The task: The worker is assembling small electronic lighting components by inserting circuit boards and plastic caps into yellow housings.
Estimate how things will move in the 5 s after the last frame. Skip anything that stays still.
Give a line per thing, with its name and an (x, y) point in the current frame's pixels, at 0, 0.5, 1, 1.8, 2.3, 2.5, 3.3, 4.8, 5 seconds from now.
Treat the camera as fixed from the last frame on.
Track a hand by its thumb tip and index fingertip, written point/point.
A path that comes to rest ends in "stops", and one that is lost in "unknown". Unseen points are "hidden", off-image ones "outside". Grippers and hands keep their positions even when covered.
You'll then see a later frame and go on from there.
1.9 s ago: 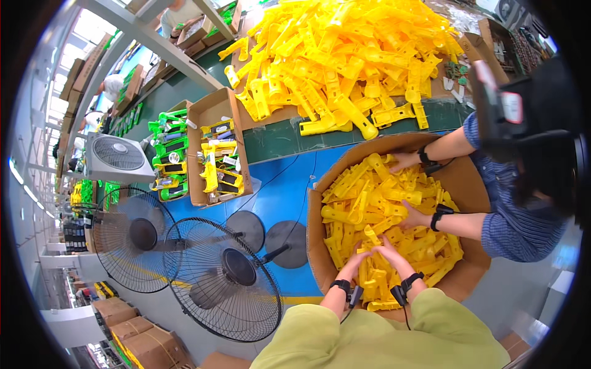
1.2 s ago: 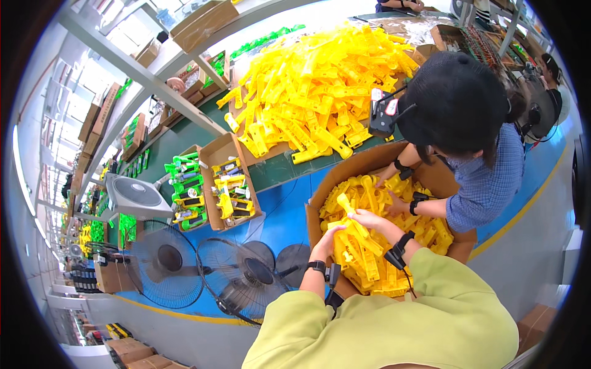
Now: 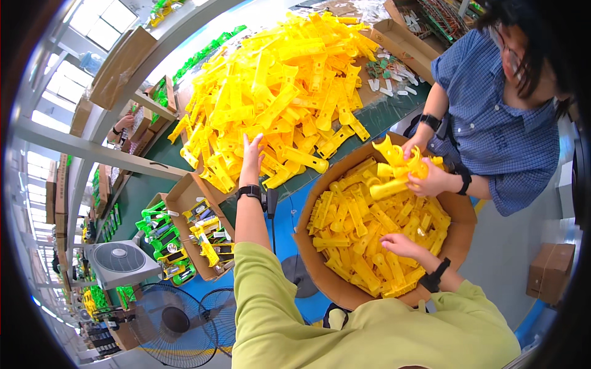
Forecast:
bunch of yellow plastic housings: hidden hidden hidden (370, 278) (379, 280) (377, 280) (383, 280) (333, 236) (293, 182)
left hand: (260, 135)/(244, 135) (275, 160)/(255, 149) (335, 237)/(319, 235) (358, 263)/(344, 264) (370, 272)/(357, 271) (361, 268)/(349, 268) (369, 270)/(357, 272) (314, 226)/(322, 223) (259, 176)/(267, 174)
right hand: (383, 244)/(380, 240) (397, 255)/(395, 252) (415, 234)/(424, 227) (375, 273)/(384, 257) (377, 265)/(378, 257) (378, 268)/(379, 259) (376, 270)/(375, 260) (328, 219)/(326, 220) (296, 159)/(290, 155)

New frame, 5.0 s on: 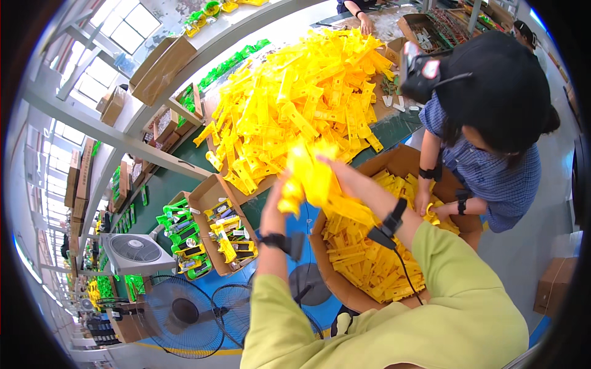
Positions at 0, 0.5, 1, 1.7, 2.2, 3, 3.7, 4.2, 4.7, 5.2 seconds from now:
bunch of yellow plastic housings: hidden hidden hidden hidden hidden (397, 274) (398, 275) (400, 278) (383, 274) (366, 260)
left hand: (284, 176)/(291, 176) (267, 126)/(268, 129) (266, 110)/(262, 109) (354, 270)/(352, 272) (354, 280)/(342, 284) (365, 280)/(365, 282) (378, 274)/(384, 274) (384, 271)/(389, 269) (368, 266)/(375, 264) (350, 254)/(357, 249)
right hand: (318, 161)/(313, 158) (375, 205)/(371, 201) (397, 258)/(396, 257) (435, 256)/(443, 252) (423, 259)/(428, 257) (418, 255)/(422, 241) (404, 256)/(413, 246) (395, 260)/(397, 258) (376, 264)/(378, 258) (361, 250)/(359, 243)

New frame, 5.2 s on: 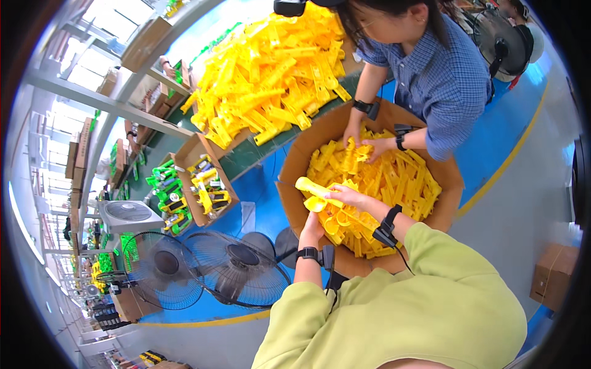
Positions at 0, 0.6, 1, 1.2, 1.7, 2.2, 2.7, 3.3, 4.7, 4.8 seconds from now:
bunch of yellow plastic housings: (334, 208) (230, 60) hidden hidden hidden hidden hidden hidden hidden hidden
single yellow plastic housing: hidden hidden (219, 88) (230, 74) hidden hidden hidden hidden hidden hidden
left hand: (317, 202)/(326, 198) (203, 69)/(211, 67) (243, 85)/(239, 89) (245, 75)/(236, 76) (263, 113)/(250, 95) (286, 129)/(278, 104) (281, 119)/(273, 97) (282, 110)/(274, 94) (340, 217)/(321, 216) (335, 213)/(317, 211)
right hand: (325, 196)/(327, 192) (241, 44)/(261, 25) (357, 186)/(357, 184) (365, 208)/(367, 208) (366, 201)/(368, 202) (347, 172)/(349, 162) (328, 119)/(335, 101) (335, 116)/(337, 105) (390, 222)/(404, 219) (385, 222)/(399, 216)

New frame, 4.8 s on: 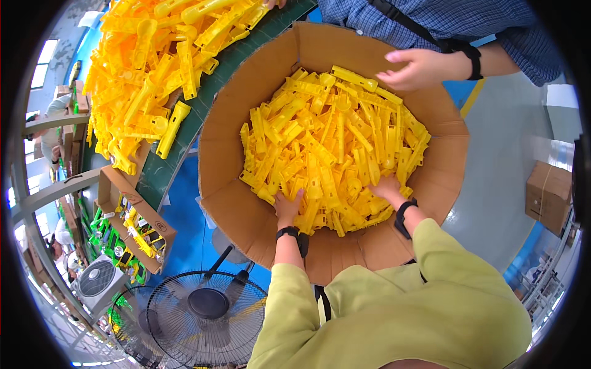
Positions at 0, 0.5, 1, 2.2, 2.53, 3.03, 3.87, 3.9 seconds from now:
bunch of yellow plastic housings: (332, 191) (328, 193) (330, 201) (290, 213) (79, 107) hidden hidden hidden
left hand: (302, 190)/(279, 190) (305, 187)/(287, 186) (314, 190)/(313, 190) (268, 175)/(282, 172) (78, 104)/(105, 82) (130, 115)/(140, 115) (279, 153)/(256, 152) (279, 154)/(256, 153)
right hand: (368, 182)/(382, 169) (355, 180)/(368, 167) (347, 183)/(355, 181) (304, 173)/(301, 197) (139, 25)/(145, 57) (329, 157)/(331, 161) (343, 153)/(358, 139) (340, 154)/(355, 140)

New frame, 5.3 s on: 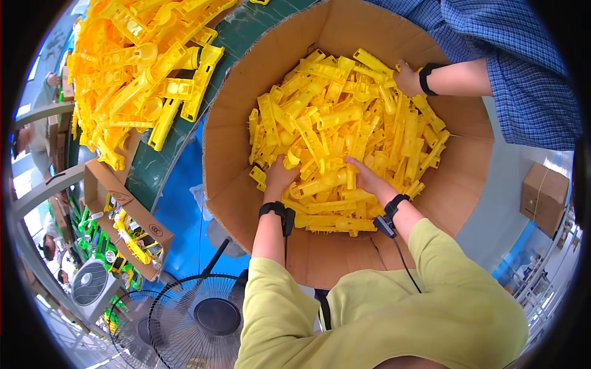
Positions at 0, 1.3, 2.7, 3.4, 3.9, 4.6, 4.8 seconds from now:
bunch of yellow plastic housings: (319, 164) (192, 114) hidden hidden hidden hidden hidden
bunch of yellow plastic housings: hidden hidden hidden (335, 186) (332, 191) (341, 197) (338, 200)
left hand: (294, 170)/(283, 157) (162, 138)/(183, 113) (122, 125)/(117, 119) (290, 179)/(270, 186) (285, 179)/(278, 189) (330, 186)/(308, 175) (328, 192)/(311, 179)
right hand: (347, 159)/(339, 159) (174, 51)/(174, 87) (404, 174)/(395, 176) (385, 165)/(393, 160) (366, 170)/(379, 169) (353, 177)/(360, 174) (347, 182)/(348, 178)

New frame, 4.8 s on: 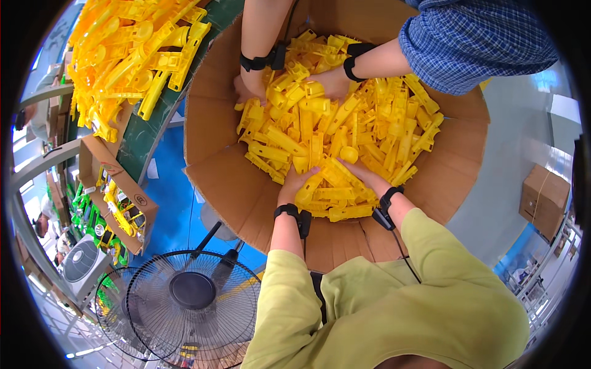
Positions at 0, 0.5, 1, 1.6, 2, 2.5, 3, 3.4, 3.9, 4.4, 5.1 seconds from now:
bunch of yellow plastic housings: (328, 179) (336, 184) (334, 190) (313, 197) hidden hidden hidden hidden hidden hidden hidden
left hand: (317, 169)/(302, 157) (328, 161)/(324, 161) (310, 169)/(326, 165) (263, 181)/(294, 172) unknown
right hand: (337, 160)/(339, 157) (343, 157)/(328, 164) (336, 152)/(320, 169) (285, 133)/(277, 160) unknown

